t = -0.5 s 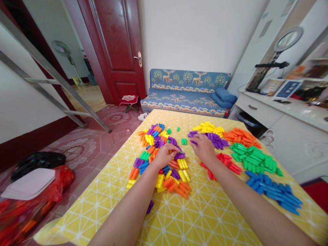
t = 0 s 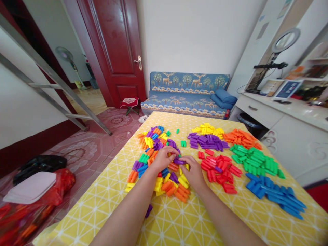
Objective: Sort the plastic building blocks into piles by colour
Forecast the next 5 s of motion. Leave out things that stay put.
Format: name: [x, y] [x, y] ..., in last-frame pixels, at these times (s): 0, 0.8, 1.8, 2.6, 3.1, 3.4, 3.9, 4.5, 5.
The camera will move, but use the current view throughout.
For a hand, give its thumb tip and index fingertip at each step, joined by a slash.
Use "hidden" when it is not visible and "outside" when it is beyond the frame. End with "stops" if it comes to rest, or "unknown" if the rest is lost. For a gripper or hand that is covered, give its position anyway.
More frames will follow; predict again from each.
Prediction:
yellow building block: [182, 167] [182, 167] [184, 164] [217, 129] hidden hidden hidden hidden hidden
purple building block: [179, 161] [182, 155] [177, 151] [177, 151] [177, 151] [177, 154] [178, 154] [180, 152] [178, 152]
left hand: [175, 155]/[180, 155] [181, 157]/[181, 155] [171, 147]/[174, 145] [175, 151]/[179, 151] [174, 151]/[178, 150] [174, 151]/[178, 149] [177, 152]/[179, 149] [177, 151]/[180, 149] [179, 154]/[179, 148]
right hand: [183, 165]/[178, 159] [183, 161]/[184, 155] [183, 167]/[181, 160] [217, 129]/[218, 128] [189, 144]/[188, 139] [173, 158]/[173, 145] [176, 156]/[175, 153] [179, 155]/[179, 151] [183, 154]/[180, 149]

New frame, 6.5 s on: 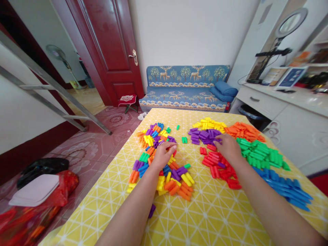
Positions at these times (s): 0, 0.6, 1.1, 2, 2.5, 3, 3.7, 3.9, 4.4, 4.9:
purple building block: hidden [178, 157] [181, 155] [179, 166] [179, 166] [179, 166] [179, 166] [179, 166] hidden hidden
green single-peg block: [187, 166] [184, 161] [186, 157] [184, 155] [183, 153] [183, 153] [183, 153] [183, 153] [183, 159] [186, 157]
green two-peg block: [184, 140] [184, 140] [184, 140] [184, 140] hidden hidden hidden [181, 154] [181, 156] [184, 155]
left hand: [176, 146]/[178, 146] [176, 148]/[179, 146] [179, 149]/[179, 150] [178, 146]/[177, 155] [177, 146]/[177, 153] [178, 146]/[177, 152] [177, 146]/[177, 152] [177, 147]/[177, 153] [178, 148]/[177, 153] [179, 149]/[180, 151]
right hand: [215, 141]/[215, 138] [183, 163]/[182, 161] [183, 160]/[182, 158] [184, 156]/[183, 154] [178, 137]/[174, 132] [174, 133]/[174, 129] [180, 149]/[177, 149] [183, 158]/[181, 152] [182, 163]/[178, 154] [185, 160]/[181, 154]

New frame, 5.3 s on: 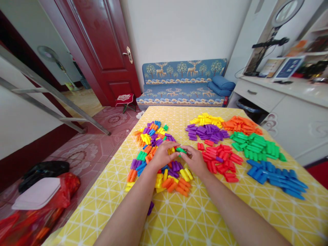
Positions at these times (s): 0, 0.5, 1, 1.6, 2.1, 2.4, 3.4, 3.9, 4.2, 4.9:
green two-peg block: [181, 149] [181, 148] [179, 150] [179, 150] [179, 150] [179, 150] [179, 150] [180, 149] [184, 147] [253, 138]
right hand: [181, 153]/[179, 149] [181, 153]/[180, 148] [179, 155]/[181, 152] [179, 154]/[181, 153] [179, 154]/[181, 153] [179, 154]/[181, 153] [180, 154]/[182, 153] [179, 155]/[181, 151] [183, 151]/[183, 146] [246, 138]/[252, 139]

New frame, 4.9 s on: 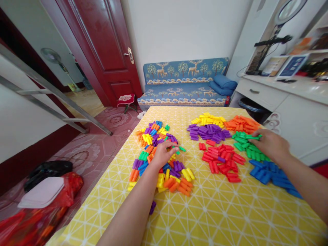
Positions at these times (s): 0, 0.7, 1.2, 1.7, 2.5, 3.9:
right hand: [248, 138]/[254, 138] [177, 160]/[175, 149] [178, 154]/[175, 153] [182, 151]/[180, 149] [179, 155]/[177, 152] [178, 156]/[177, 155]

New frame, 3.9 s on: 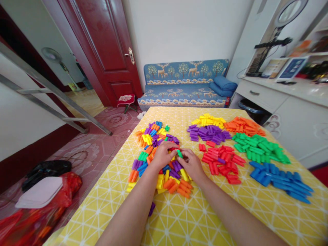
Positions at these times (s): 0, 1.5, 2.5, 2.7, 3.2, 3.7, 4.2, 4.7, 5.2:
green single-peg block: [179, 154] [262, 139] hidden hidden hidden hidden hidden hidden hidden
red building block: [174, 149] [171, 149] [175, 141] stops
left hand: [177, 150]/[180, 148] [177, 149]/[180, 149] [175, 144]/[178, 144] [175, 145]/[178, 144] [143, 131]/[149, 135] [158, 124]/[159, 123] [165, 126]/[161, 120] [166, 129]/[161, 127] [172, 147]/[169, 143]
right hand: [178, 157]/[176, 156] [256, 140]/[259, 141] [173, 157]/[176, 143] [174, 152]/[173, 143] [176, 150]/[175, 147] stops

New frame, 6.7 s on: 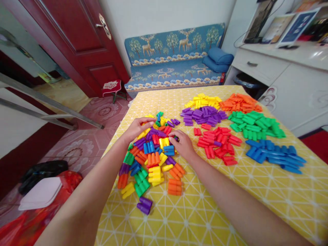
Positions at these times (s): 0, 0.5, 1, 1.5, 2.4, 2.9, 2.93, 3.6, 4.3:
left hand: [156, 124]/[157, 123] [170, 146]/[171, 136] [166, 145]/[166, 137] [167, 146]/[167, 138] stops

